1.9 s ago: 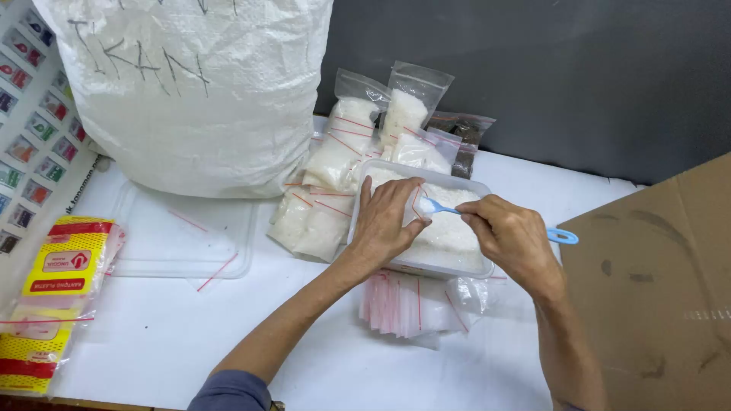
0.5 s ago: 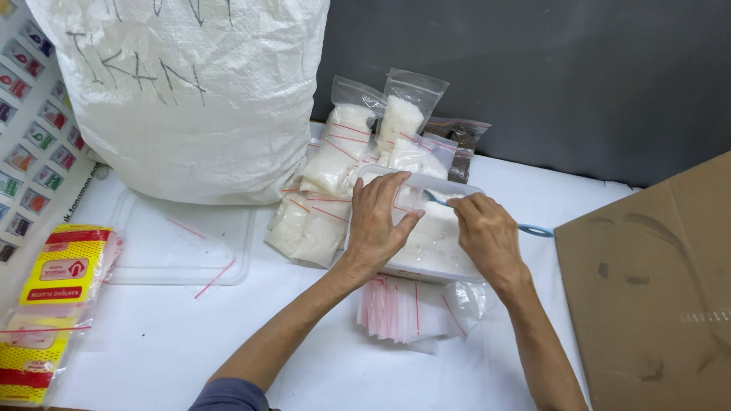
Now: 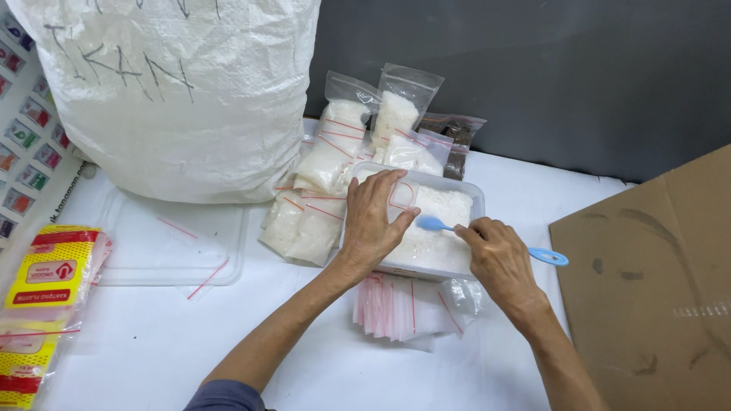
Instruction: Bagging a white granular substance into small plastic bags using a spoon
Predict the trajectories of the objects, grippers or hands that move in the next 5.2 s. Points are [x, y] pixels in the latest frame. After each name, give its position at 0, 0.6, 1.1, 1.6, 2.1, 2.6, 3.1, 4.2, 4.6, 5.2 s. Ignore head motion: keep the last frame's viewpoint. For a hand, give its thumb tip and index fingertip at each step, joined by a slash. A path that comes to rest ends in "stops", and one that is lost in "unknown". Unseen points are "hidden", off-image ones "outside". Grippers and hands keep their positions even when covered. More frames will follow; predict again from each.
light blue plastic spoon: [491, 240] [489, 238] [528, 253] [495, 239] [476, 238] [463, 252] [470, 253] [476, 255] [483, 246] [494, 227]
left hand: [417, 211]/[404, 170] [416, 212]/[404, 170] [417, 213]/[405, 171] [417, 214]/[406, 172] [418, 214]/[406, 174] [418, 214]/[406, 173] [417, 214]/[407, 174] [417, 216]/[408, 176] [417, 217]/[408, 174] [416, 228]/[416, 180]
right hand: [476, 234]/[459, 235] [474, 234]/[457, 230] [507, 250]/[490, 245] [477, 237]/[466, 232] [455, 235]/[444, 229] [441, 253]/[426, 247] [451, 252]/[438, 245] [454, 254]/[441, 249] [465, 242]/[456, 236] [472, 222]/[463, 218]

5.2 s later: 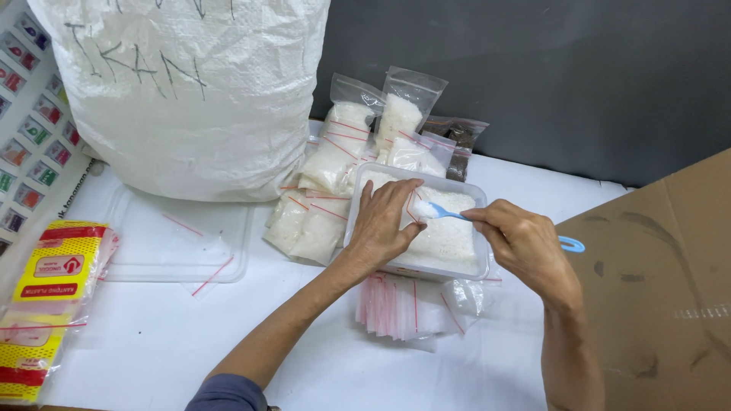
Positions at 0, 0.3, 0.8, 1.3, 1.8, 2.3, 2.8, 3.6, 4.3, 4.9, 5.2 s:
light blue plastic spoon: [498, 226] [486, 219] [502, 257] [476, 242] [509, 231] [462, 214] [486, 219] [488, 241] [485, 216] [529, 239] [486, 237]
right hand: [476, 221]/[468, 217] [457, 214]/[440, 211] [474, 253]/[466, 250] [460, 238]/[450, 231] [491, 222]/[483, 215] [428, 206]/[418, 206] [466, 218]/[455, 214] [469, 241]/[461, 234] [457, 212]/[450, 208] [499, 239]/[486, 237] [463, 240]/[457, 239]

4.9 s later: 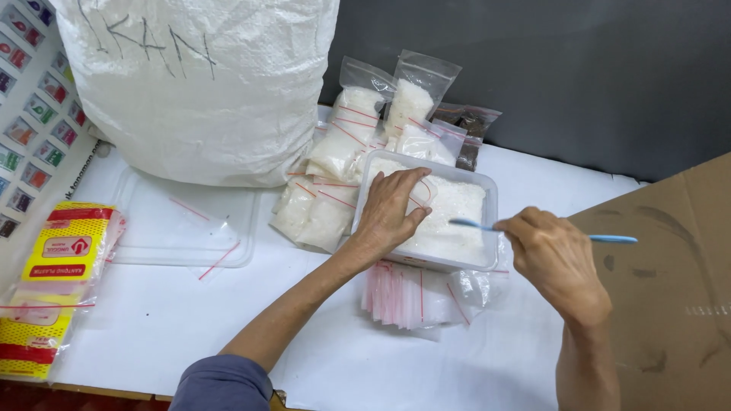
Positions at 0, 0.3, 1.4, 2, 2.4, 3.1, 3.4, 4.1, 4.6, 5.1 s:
light blue plastic spoon: [541, 232] [496, 229] [513, 237] [479, 246] [497, 241] [501, 216] [478, 210] [483, 205] [503, 203] [499, 208]
small clear zip bag with red seal: [417, 195] [416, 197] [417, 197] [416, 197] [416, 196] [418, 198] [419, 197] [423, 193] [426, 183] [430, 185]
left hand: [426, 212]/[427, 172] [425, 212]/[427, 170] [427, 211]/[427, 171] [429, 210]/[428, 171] [428, 212]/[428, 170] [426, 214]/[431, 173] [426, 216]/[430, 179] [428, 216]/[430, 175] [415, 174]/[407, 154] [420, 189]/[411, 167]
right hand: [511, 231]/[497, 229] [473, 231]/[466, 230] [489, 234]/[479, 230] [456, 247]/[445, 238] [480, 234]/[471, 227] [475, 208]/[468, 205] [444, 207]/[433, 208] [429, 205]/[429, 207] [466, 189]/[461, 189] [475, 201]/[465, 192]

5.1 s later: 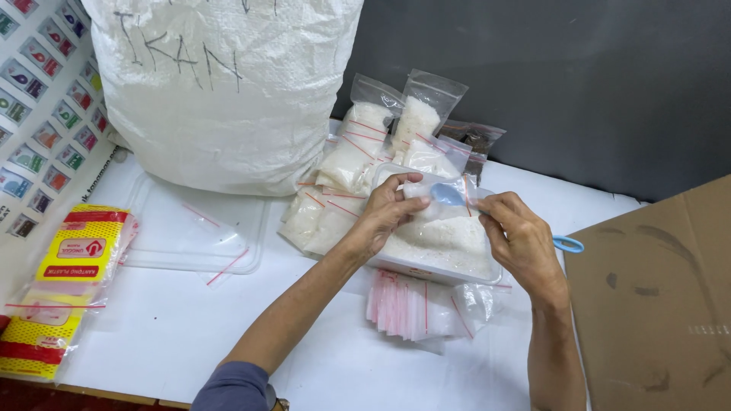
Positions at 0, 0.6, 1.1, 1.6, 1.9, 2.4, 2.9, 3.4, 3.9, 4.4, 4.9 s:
light blue plastic spoon: [506, 220] [512, 214] [515, 214] [515, 203] [495, 205] [511, 208] [508, 204] [540, 199] [468, 214] [499, 212] [542, 209]
small clear zip bag with red seal: [437, 198] [433, 200] [428, 197] [426, 194] [424, 194] [429, 196] [425, 195] [420, 186] [416, 179] [420, 186] [425, 193]
left hand: [428, 201]/[419, 180] [420, 194]/[418, 179] [416, 192]/[417, 177] [424, 205]/[425, 185] [427, 206]/[429, 184] [423, 213]/[427, 191] [419, 202]/[425, 184] [415, 187]/[418, 171] [404, 173]/[407, 164] [414, 182]/[417, 171] [420, 190]/[423, 178]
right hand: [482, 213]/[473, 204] [486, 211]/[470, 208] [486, 212]/[471, 211] [485, 204]/[469, 206] [468, 200]/[459, 202] [482, 209]/[464, 205] [480, 203]/[467, 203] [507, 194]/[492, 191] [445, 225]/[429, 220] [477, 216]/[462, 210] [521, 207]/[509, 197]

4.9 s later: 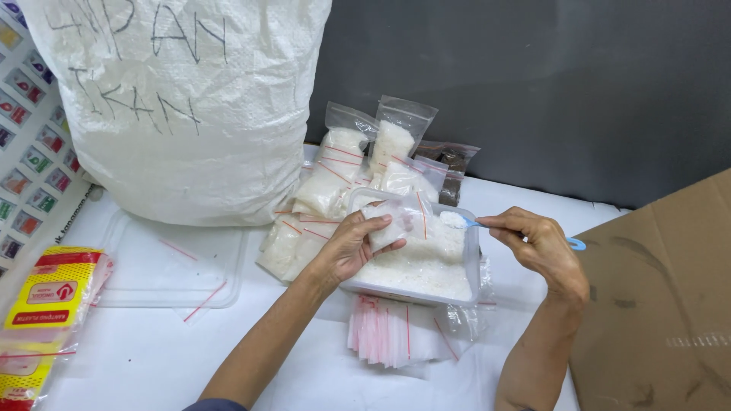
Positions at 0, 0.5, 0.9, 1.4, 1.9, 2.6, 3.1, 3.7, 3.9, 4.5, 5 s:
light blue plastic spoon: [512, 232] [494, 232] [478, 230] [483, 225] [500, 223] [451, 231] [451, 243] [506, 228] [512, 226] [485, 230] [493, 227]
left hand: [391, 219]/[395, 205] [399, 221]/[403, 209] [404, 226]/[408, 216] [397, 221]/[403, 221] [393, 218]/[400, 221] [387, 208]/[393, 206] [387, 207]/[390, 205] [397, 222]/[399, 209] [398, 222]/[401, 212] [401, 224]/[404, 216] [400, 224]/[406, 217]
right hand: [492, 230]/[479, 220] [472, 232]/[461, 224] [453, 230]/[443, 223] [448, 220]/[438, 221] [471, 220]/[451, 223] [425, 242]/[416, 238] [428, 257]/[413, 253] [485, 227]/[476, 220] [492, 225]/[483, 217] [460, 232]/[449, 225] [466, 227]/[457, 230]

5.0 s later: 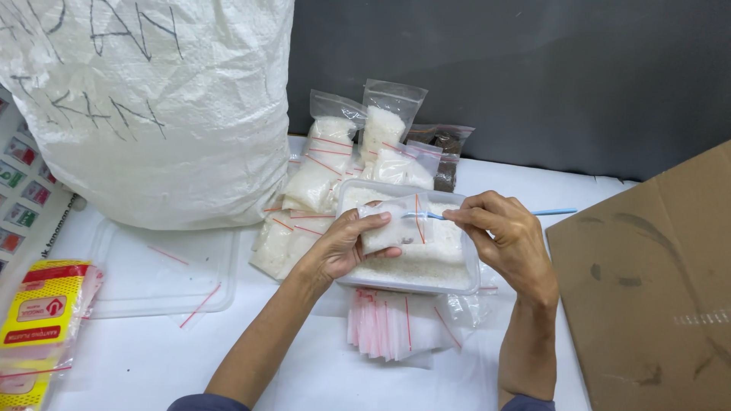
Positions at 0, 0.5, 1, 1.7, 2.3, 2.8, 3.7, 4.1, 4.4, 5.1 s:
light blue plastic spoon: [489, 215] [525, 211] [457, 228] [445, 229] [450, 227] [498, 214] [476, 215] [481, 208] [494, 205] [518, 208]
left hand: [391, 216]/[398, 208] [382, 210]/[386, 203] [380, 207]/[385, 199] [381, 206]/[385, 198] [380, 208]/[384, 198] [387, 215]/[390, 204] [394, 219]/[398, 211] [388, 216]/[394, 211] [385, 215]/[391, 212] [382, 210]/[386, 200]
right hand: [460, 216]/[451, 220] [493, 214]/[486, 209] [429, 243]/[417, 242] [416, 243]/[407, 236] [428, 241]/[414, 239] [478, 219]/[468, 211] [448, 216]/[440, 211] [441, 207]/[429, 211] [459, 204]/[443, 207] [482, 206]/[469, 207]

